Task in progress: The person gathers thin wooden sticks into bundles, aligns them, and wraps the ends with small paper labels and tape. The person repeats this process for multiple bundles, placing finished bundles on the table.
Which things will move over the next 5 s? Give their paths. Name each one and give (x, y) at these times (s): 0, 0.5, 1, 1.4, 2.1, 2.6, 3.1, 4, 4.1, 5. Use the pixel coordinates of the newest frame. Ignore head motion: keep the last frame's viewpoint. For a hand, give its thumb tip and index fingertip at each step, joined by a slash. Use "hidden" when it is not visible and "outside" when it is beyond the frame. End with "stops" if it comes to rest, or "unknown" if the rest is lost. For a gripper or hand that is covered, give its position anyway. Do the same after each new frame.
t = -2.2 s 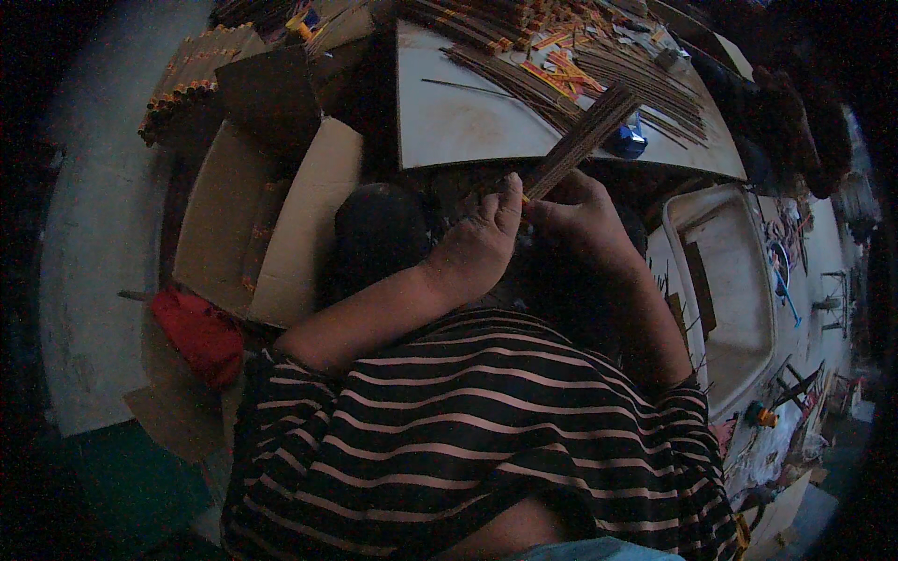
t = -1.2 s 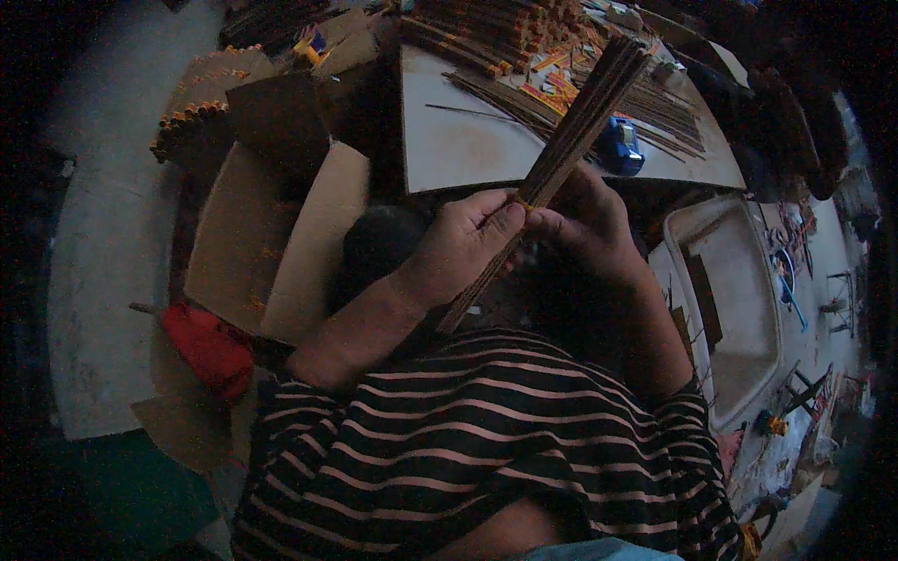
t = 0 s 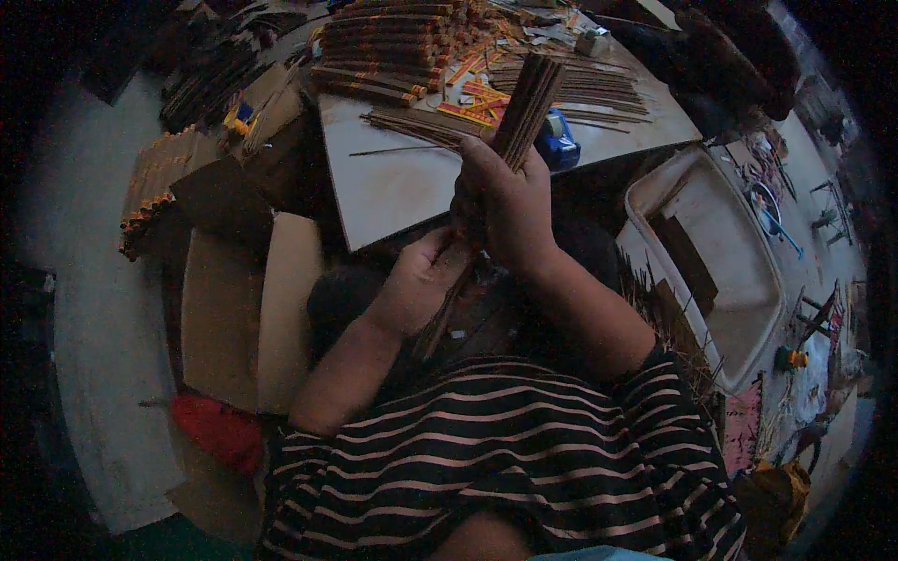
bundle of thin brown sticks: (480, 217) (486, 157) (528, 87) (532, 107) (542, 105) (542, 105) (544, 101) (461, 207) (456, 213) (462, 227)
red and yellow paper label: (475, 197) (489, 160) (528, 85) (540, 97) (548, 97) (549, 97) (548, 97) (461, 207) (457, 217) (464, 229)
piece of clear tape: hidden hidden hidden hidden (577, 169) (578, 175) (567, 209) (477, 208) (471, 216) (469, 229)
left hand: (466, 236)/(482, 233) (487, 154)/(495, 176) (520, 74)/(534, 91) (534, 88)/(542, 105) (552, 90)/(560, 112) (550, 90)/(559, 112) (549, 93)/(552, 111) (448, 195)/(477, 210) (444, 201)/(471, 216) (450, 221)/(477, 237)
right hand: (471, 143)/(483, 156) (561, 123)/(569, 125) (541, 140)/(559, 158) (556, 149)/(564, 161) (587, 170)/(588, 180) (580, 173)/(580, 185) (570, 208)/(574, 215) (487, 215)/(498, 222) (480, 219)/(491, 226) (470, 237)/(493, 229)

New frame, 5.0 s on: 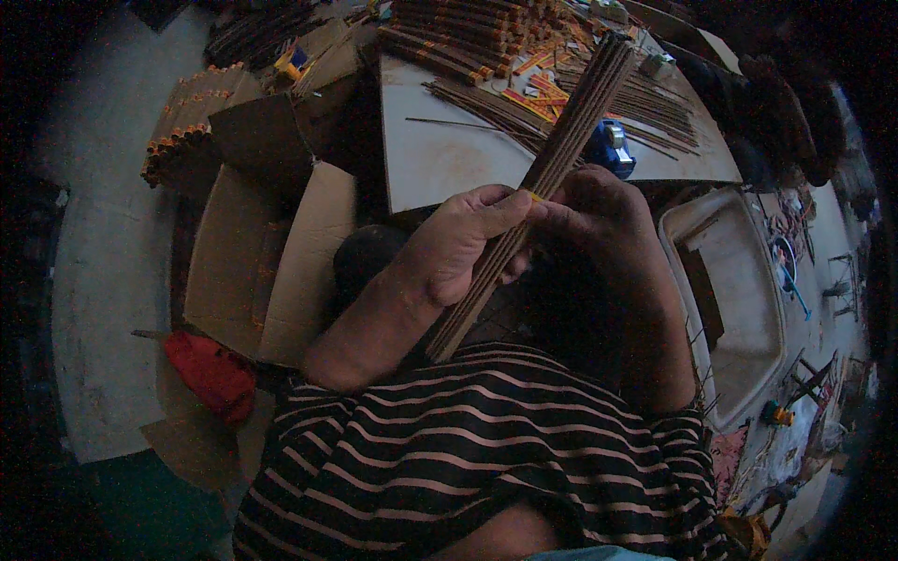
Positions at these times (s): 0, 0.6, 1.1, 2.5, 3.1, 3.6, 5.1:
bundle of thin brown sticks: (530, 201) (534, 205) (539, 208) (546, 216) (548, 210) (514, 183) (458, 193)
red and yellow paper label: (532, 202) (535, 208) (536, 215) (537, 220) (542, 217) (513, 186) hidden
left hand: (523, 191)/(542, 213) (514, 195)/(536, 213) (512, 191)/(546, 216) (522, 192)/(549, 220) (522, 183)/(558, 211) (500, 159)/(528, 193) (399, 27)/(398, 50)
right hand: (536, 211)/(555, 210) (540, 216)/(539, 182) (549, 217)/(535, 191) (537, 211)/(543, 189) (559, 224)/(536, 188) (555, 169)/(526, 150) (423, 212)/(448, 206)

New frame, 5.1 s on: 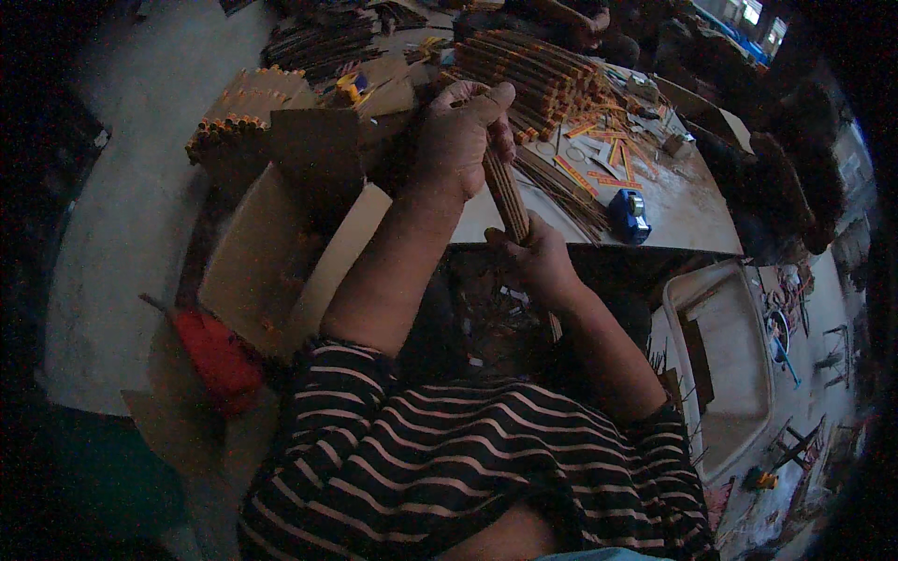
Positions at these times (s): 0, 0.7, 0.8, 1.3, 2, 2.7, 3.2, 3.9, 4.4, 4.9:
bundle of thin brown sticks: (518, 229) (503, 161) (501, 162) (512, 186) (496, 153) (500, 142) (498, 152) (499, 161) (513, 177) (531, 214)
red and yellow paper label: hidden hidden hidden (516, 182) hidden hidden hidden hidden (515, 176) (536, 211)
left hand: (506, 88)/(497, 104) (537, 77)/(521, 62) (538, 81)/(525, 66) (551, 108)/(537, 79) (516, 79)/(496, 62) (523, 50)/(499, 24) (538, 70)/(500, 42) (531, 105)/(521, 90) (549, 101)/(546, 83) (585, 142)/(572, 110)
right hand: (481, 241)/(500, 241) (475, 174)/(481, 161) (475, 170)/(478, 153) (473, 192)/(481, 167) (469, 148)/(485, 120) (468, 144)/(480, 129) (465, 147)/(481, 119) (481, 158)/(483, 140) (476, 193)/(487, 188) (488, 217)/(502, 185)

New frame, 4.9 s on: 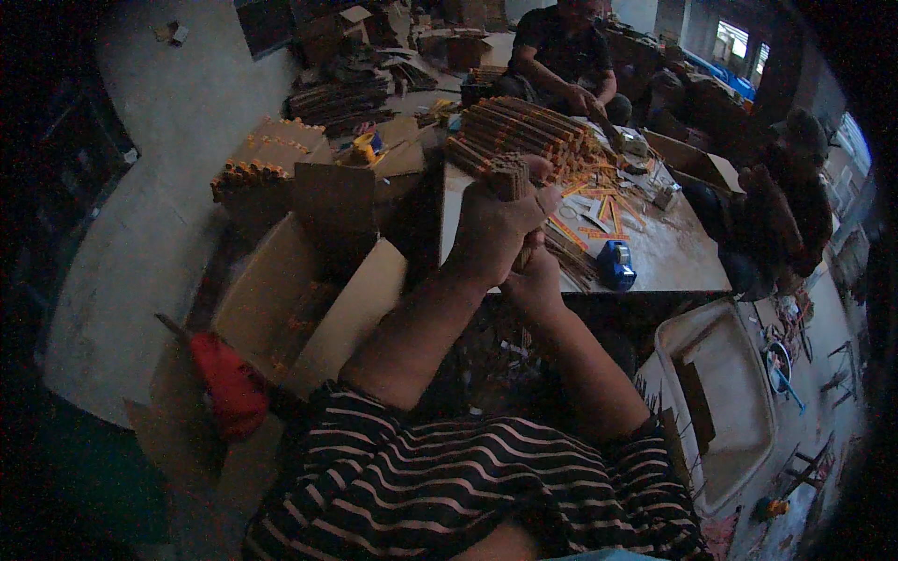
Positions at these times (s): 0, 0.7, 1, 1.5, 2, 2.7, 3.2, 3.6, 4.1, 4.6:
bundle of thin brown sticks: (519, 259) (478, 301) (459, 359) (435, 412) (425, 434) (440, 423) (445, 424) (444, 407) (504, 304) (500, 303)
red and yellow paper label: (523, 257) (477, 336) (457, 369) (425, 419) (411, 440) (421, 429) (422, 431) (421, 421) hidden hidden
left hand: (556, 197)/(548, 171) (548, 266)/(539, 200) (543, 318)/(544, 273) (539, 374)/(543, 349) (520, 381)/(514, 386) (529, 373)/(518, 401) (532, 367)/(529, 405) (514, 338)/(506, 369) (516, 198)/(514, 211) (510, 200)/(499, 197)
right hand: (486, 264)/(497, 237) (567, 267)/(586, 232) (550, 294)/(551, 284) (536, 328)/(535, 325) (523, 346)/(516, 353) (549, 361)/(534, 354) (546, 362)/(529, 359) (549, 346)/(529, 317) (476, 308)/(480, 289) (481, 310)/(481, 304)

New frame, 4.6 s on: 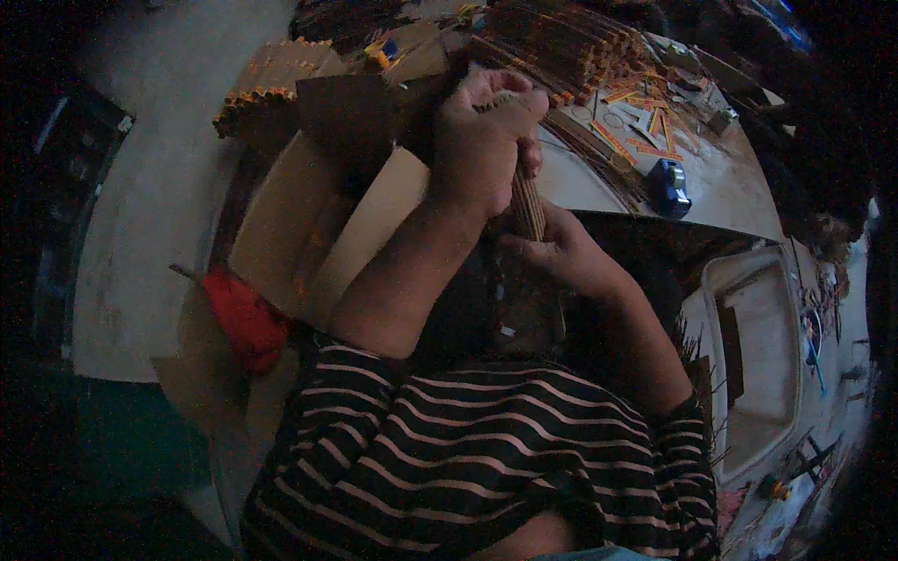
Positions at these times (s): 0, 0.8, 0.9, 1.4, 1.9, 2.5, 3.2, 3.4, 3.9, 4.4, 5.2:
bundle of thin brown sticks: (530, 229) (540, 225) (540, 227) (522, 238) (467, 298) (475, 278) (468, 310) (470, 329) (473, 339) (475, 336) (481, 330)
red and yellow paper label: hidden hidden hidden hidden hidden (608, 127) (582, 191) (574, 235) (541, 264) (541, 271) (550, 273)
left hand: (542, 96)/(528, 92) (567, 147)/(526, 118) (562, 153)/(523, 127) (589, 138)/(561, 127) (533, 265)/(520, 267) (534, 265)/(523, 265) (540, 280)/(524, 278) (549, 293)/(537, 288) (544, 301)/(554, 284) (549, 295)/(552, 288) (538, 261)/(549, 281)
right hand: (507, 235)/(507, 227) (501, 231)/(511, 201) (500, 229)/(514, 195) (488, 249)/(494, 194) (630, 167)/(631, 155) (613, 138)/(616, 135) (587, 185)/(594, 204) (587, 233)/(583, 246) (553, 270)/(562, 270) (549, 279)/(562, 281) (561, 277)/(584, 275)

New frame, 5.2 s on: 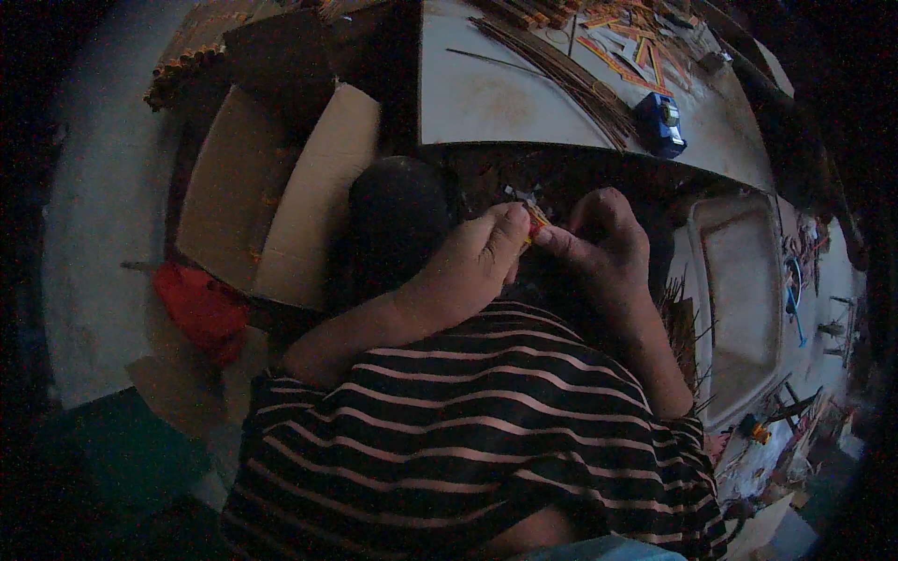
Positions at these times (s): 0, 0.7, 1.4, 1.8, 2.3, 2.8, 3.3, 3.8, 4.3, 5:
bundle of thin brown sticks: (456, 297) (474, 308) (469, 329) (473, 332) (471, 332) (460, 329) (448, 306) (448, 313) (469, 308) (475, 297)
red and yellow paper label: (535, 226) (564, 247) (549, 250) (564, 286) (567, 304) (561, 287) (531, 235) (534, 240) (546, 245) (564, 221)
left hand: (522, 213)/(533, 233) (554, 243)/(561, 202) (556, 270)/(554, 229) (542, 276)/(559, 241) (555, 262)/(578, 274) (550, 263)/(558, 247) (528, 236)/(524, 233) (522, 217)/(539, 250) (530, 202)/(558, 238) (556, 208)/(556, 242)
right hand: (548, 230)/(575, 227) (563, 254)/(555, 247) (565, 296)/(552, 274) (567, 288)/(562, 276) (573, 311)/(569, 296) (590, 315)/(584, 269) (538, 249)/(544, 251) (544, 251)/(551, 253) (550, 275)/(555, 228) (558, 243)/(566, 206)

